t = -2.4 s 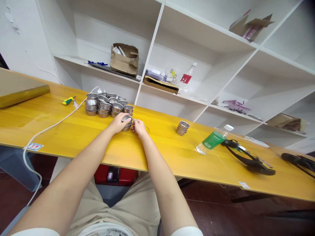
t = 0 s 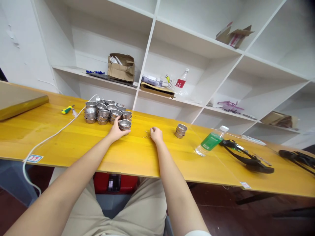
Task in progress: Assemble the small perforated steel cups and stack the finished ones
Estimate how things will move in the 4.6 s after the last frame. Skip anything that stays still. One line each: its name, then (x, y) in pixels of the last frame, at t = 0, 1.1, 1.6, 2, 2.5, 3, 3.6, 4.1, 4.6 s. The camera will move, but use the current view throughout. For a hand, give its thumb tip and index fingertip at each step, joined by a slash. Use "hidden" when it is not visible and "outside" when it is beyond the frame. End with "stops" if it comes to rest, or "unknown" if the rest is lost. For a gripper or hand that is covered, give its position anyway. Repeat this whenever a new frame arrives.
small perforated steel cup: (125, 124) (125, 124) (125, 124) (124, 123) (130, 127) (134, 134) stops
left hand: (130, 131)/(120, 117) (130, 129)/(124, 120) (129, 128)/(123, 119) (128, 127)/(123, 118) (132, 132)/(131, 119) (136, 140)/(136, 127) stops
right hand: (151, 129)/(150, 130) (150, 127)/(149, 130) (148, 127)/(147, 130) (147, 127)/(147, 130) (148, 124)/(147, 126) (141, 124)/(140, 125) (139, 126)/(138, 126) (138, 127)/(137, 128) (136, 128)/(135, 129)

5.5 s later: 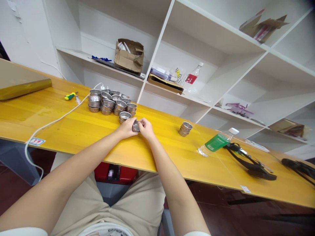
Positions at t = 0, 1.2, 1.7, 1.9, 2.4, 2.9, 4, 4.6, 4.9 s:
small perforated steel cup: (136, 127) (142, 120) (144, 124) (141, 121) (141, 121) (141, 121) (141, 121) hidden hidden
small perforated steel cup: (125, 117) (125, 117) (127, 117) (127, 117) (127, 117) (128, 117) (135, 123) (137, 126) (137, 126)
left hand: (138, 132)/(138, 120) (138, 125)/(137, 114) (129, 120)/(127, 122) (130, 121)/(126, 122) (129, 121)/(125, 122) (129, 120)/(125, 122) (136, 129)/(137, 115) (137, 131)/(141, 120) (137, 131)/(142, 120)
right hand: (139, 123)/(138, 124) (144, 120)/(143, 122) (147, 123)/(147, 125) (150, 121)/(149, 123) (148, 128)/(151, 128) (152, 127)/(151, 128) (143, 118)/(143, 118) (143, 117)/(138, 121) (145, 118)/(140, 121)

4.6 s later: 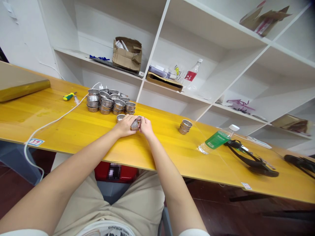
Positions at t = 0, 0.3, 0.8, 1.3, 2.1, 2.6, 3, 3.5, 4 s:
left hand: (136, 130)/(139, 119) (136, 130)/(140, 119) (136, 129)/(140, 118) (135, 129)/(140, 118) (135, 129)/(140, 118) (133, 126)/(138, 116) (134, 124)/(135, 114) stops

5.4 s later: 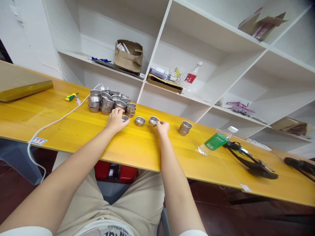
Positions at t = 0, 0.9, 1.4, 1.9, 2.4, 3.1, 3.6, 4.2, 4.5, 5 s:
small perforated steel cup: (154, 121) (141, 118) stops
small perforated steel cup: (125, 119) (126, 120) (127, 121) (125, 121) (125, 121) (127, 122) (131, 125) stops
left hand: (129, 119)/(125, 112) (128, 124)/(126, 118) (129, 125)/(127, 118) (139, 142)/(133, 151) (103, 200)/(105, 204) (129, 127)/(128, 118) (133, 131)/(133, 120) (134, 131)/(134, 122) stops
right hand: (158, 122)/(156, 123) (149, 128)/(151, 129) (151, 131)/(151, 131) (158, 122)/(156, 121) (157, 120)/(156, 119) (143, 114)/(143, 116) (136, 119)/(134, 117) (134, 122)/(132, 120) (134, 122)/(131, 121) (134, 124)/(130, 123)

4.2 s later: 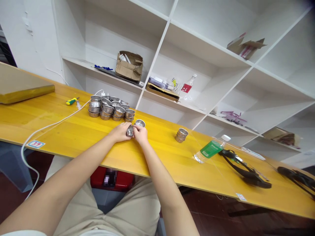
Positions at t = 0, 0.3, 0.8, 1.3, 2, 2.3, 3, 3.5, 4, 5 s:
small perforated steel cup: (140, 124) (140, 124) (140, 124) (140, 124) (139, 125) (139, 127) (139, 128) (136, 129) (139, 130) (139, 130)
small perforated steel cup: (130, 131) (130, 132) (130, 132) (130, 131) (128, 129) (128, 128) (128, 126) (135, 126) (141, 126) (140, 127)
left hand: (132, 137)/(133, 128) (132, 137)/(132, 128) (132, 137)/(132, 130) (132, 136)/(132, 128) (132, 133)/(129, 123) (131, 133)/(129, 123) (132, 132)/(129, 120) (137, 134)/(134, 119) (134, 132)/(134, 123) (134, 134)/(137, 131)
right hand: (133, 128)/(130, 126) (133, 128)/(130, 127) (133, 130)/(129, 129) (133, 130)/(133, 129) (138, 128)/(141, 125) (139, 127)/(139, 128) (139, 127)/(140, 127) (139, 125)/(138, 125) (147, 122)/(146, 125) (136, 130)/(139, 125)

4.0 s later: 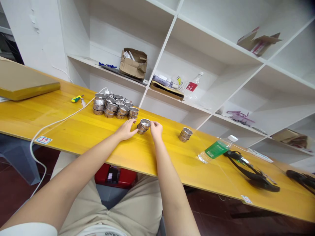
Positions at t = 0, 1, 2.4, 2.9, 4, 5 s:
small perforated steel cup: (143, 128) (143, 129) (183, 137) stops
small perforated steel cup: (145, 124) (144, 125) (183, 135) stops
short stack of perforated steel cups: (133, 113) (133, 113) (133, 113) (133, 113) (135, 123) (139, 123)
small perforated steel cup: hidden hidden hidden hidden (131, 125) (128, 118)
left hand: (138, 130)/(137, 121) (137, 132)/(141, 129) (136, 133)/(138, 129) (136, 133)/(137, 131) (135, 131)/(134, 120) (130, 128)/(133, 127)
right hand: (151, 121)/(150, 124) (139, 129)/(143, 123) (177, 137)/(186, 135) (167, 130)/(172, 126) (132, 125)/(135, 124) (134, 127)/(140, 126)

